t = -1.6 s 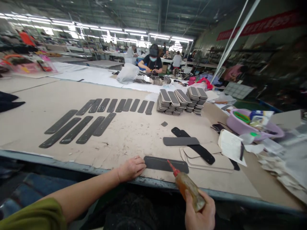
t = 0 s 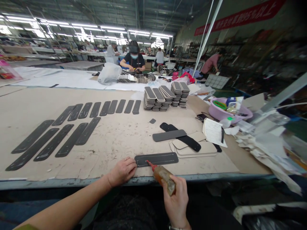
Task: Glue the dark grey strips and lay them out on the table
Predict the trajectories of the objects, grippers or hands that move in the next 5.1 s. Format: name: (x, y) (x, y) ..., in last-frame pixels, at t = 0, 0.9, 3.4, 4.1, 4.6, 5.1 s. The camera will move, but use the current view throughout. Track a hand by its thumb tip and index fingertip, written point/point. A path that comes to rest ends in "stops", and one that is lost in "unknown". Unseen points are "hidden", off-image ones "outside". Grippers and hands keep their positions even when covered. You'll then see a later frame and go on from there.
glue bottle with red nozzle: (164, 177) (187, 178) hidden hidden (191, 181) (192, 180)
dark grey strip: (156, 159) (156, 159) (99, 129) (102, 129) stops
left hand: (135, 167)/(137, 169) (136, 167)/(137, 167) (96, 143)/(97, 143) (125, 137)/(125, 137) (158, 140)/(157, 141) (156, 140)/(157, 141)
right hand: (167, 182)/(171, 177) (190, 181)/(196, 179) unknown

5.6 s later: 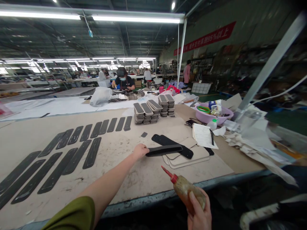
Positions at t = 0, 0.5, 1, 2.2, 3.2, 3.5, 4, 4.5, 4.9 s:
glue bottle with red nozzle: (187, 191) (182, 194) (154, 192) (181, 187) (143, 198) (151, 198) (186, 197) (153, 195) (170, 192)
dark grey strip: (164, 150) (147, 168) (148, 175) stops
left hand: (147, 151)/(147, 153) (128, 178)/(128, 181) (125, 189)/(130, 188) (124, 188)/(128, 187) (125, 189)/(128, 190) (125, 189)/(128, 189) (125, 188)/(128, 188) stops
right hand: (192, 192)/(197, 190) (185, 197)/(191, 191) (155, 195)/(164, 188) (181, 189)/(188, 187) (144, 200)/(151, 193) (153, 202)/(159, 196) (185, 198)/(194, 197) (156, 198)/(161, 193) (172, 196)/(178, 192)

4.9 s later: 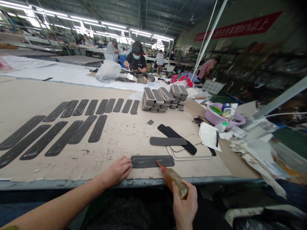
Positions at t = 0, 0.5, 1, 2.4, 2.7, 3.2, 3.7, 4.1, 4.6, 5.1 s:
glue bottle with red nozzle: (174, 181) (177, 183) (188, 179) hidden (180, 177) (183, 181) (187, 185) (191, 187) (189, 186) (174, 185)
dark grey strip: (153, 161) (153, 161) (153, 161) (109, 126) stops
dark grey strip: (168, 141) (168, 141) (168, 141) (168, 141) (168, 141) (168, 141) (168, 141) (170, 142) (169, 141) (159, 167)
left hand: (131, 167)/(133, 168) (131, 166)/(132, 168) (131, 165)/(131, 167) (103, 132)/(103, 132) (110, 143)/(109, 143) (109, 138)/(111, 137) (108, 129)/(108, 125) (153, 142)/(154, 141) (154, 137)/(153, 139) (136, 169)/(136, 169)
right hand: (175, 185)/(181, 182) (179, 187)/(185, 184) (189, 182)/(196, 181) unknown

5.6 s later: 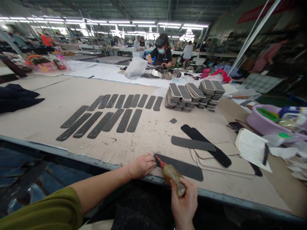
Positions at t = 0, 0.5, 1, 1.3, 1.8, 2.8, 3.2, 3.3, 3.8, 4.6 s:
glue bottle with red nozzle: (173, 178) (199, 192) (222, 205) (186, 187) (173, 183) (195, 192) (203, 193) (208, 196) (217, 201) (226, 202)
left hand: (156, 166)/(157, 167) (155, 166)/(157, 166) (151, 165)/(156, 166) (152, 163)/(154, 164) (152, 163)/(154, 165) (152, 163)/(154, 164) (152, 162)/(154, 164) stops
right hand: (175, 182)/(181, 180) (199, 195)/(208, 196) (220, 205)/(233, 209) (187, 191)/(197, 190) (174, 187)/(181, 184) (197, 197)/(206, 197) (203, 195)/(213, 197) (208, 198)/(219, 200) (215, 202)/(228, 206) (230, 205)/(239, 210)

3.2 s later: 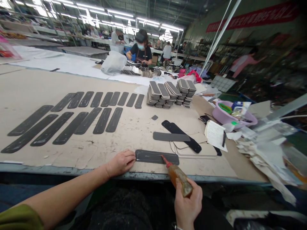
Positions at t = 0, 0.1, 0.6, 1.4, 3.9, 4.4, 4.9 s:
glue bottle with red nozzle: (178, 178) (183, 180) (189, 182) (196, 181) hidden hidden hidden
dark grey strip: (157, 157) (157, 157) (157, 157) (157, 157) (125, 121) stops
left hand: (134, 160)/(136, 161) (134, 160)/(136, 161) (135, 159)/(136, 162) (135, 158)/(136, 160) (122, 132)/(121, 133) (124, 130)/(121, 130) (158, 140)/(158, 136)
right hand: (178, 180)/(186, 179) (183, 181)/(191, 181) (188, 183)/(197, 184) (198, 183)/(205, 185) unknown

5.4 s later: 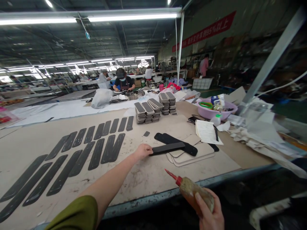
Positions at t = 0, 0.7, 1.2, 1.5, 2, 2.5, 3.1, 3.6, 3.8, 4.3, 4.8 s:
glue bottle with red nozzle: (194, 193) (191, 193) (193, 193) (192, 191) (197, 194) (184, 197) (154, 199) (162, 194) (175, 190) (190, 184) (163, 197)
dark grey strip: (167, 148) (149, 146) (138, 136) (132, 129) (153, 139) (156, 177) stops
dark grey strip: (167, 151) hidden hidden hidden (157, 156) stops
left hand: (152, 152)/(153, 153) (136, 155)/(137, 156) unknown
right hand: (198, 194)/(204, 190) (194, 194)/(200, 189) (198, 194)/(201, 190) (199, 194)/(202, 189) (203, 195)/(205, 191) (189, 200)/(195, 192) (157, 203)/(162, 196) (165, 198)/(169, 192) (176, 192)/(181, 189) (189, 185)/(197, 183) (165, 200)/(172, 193)

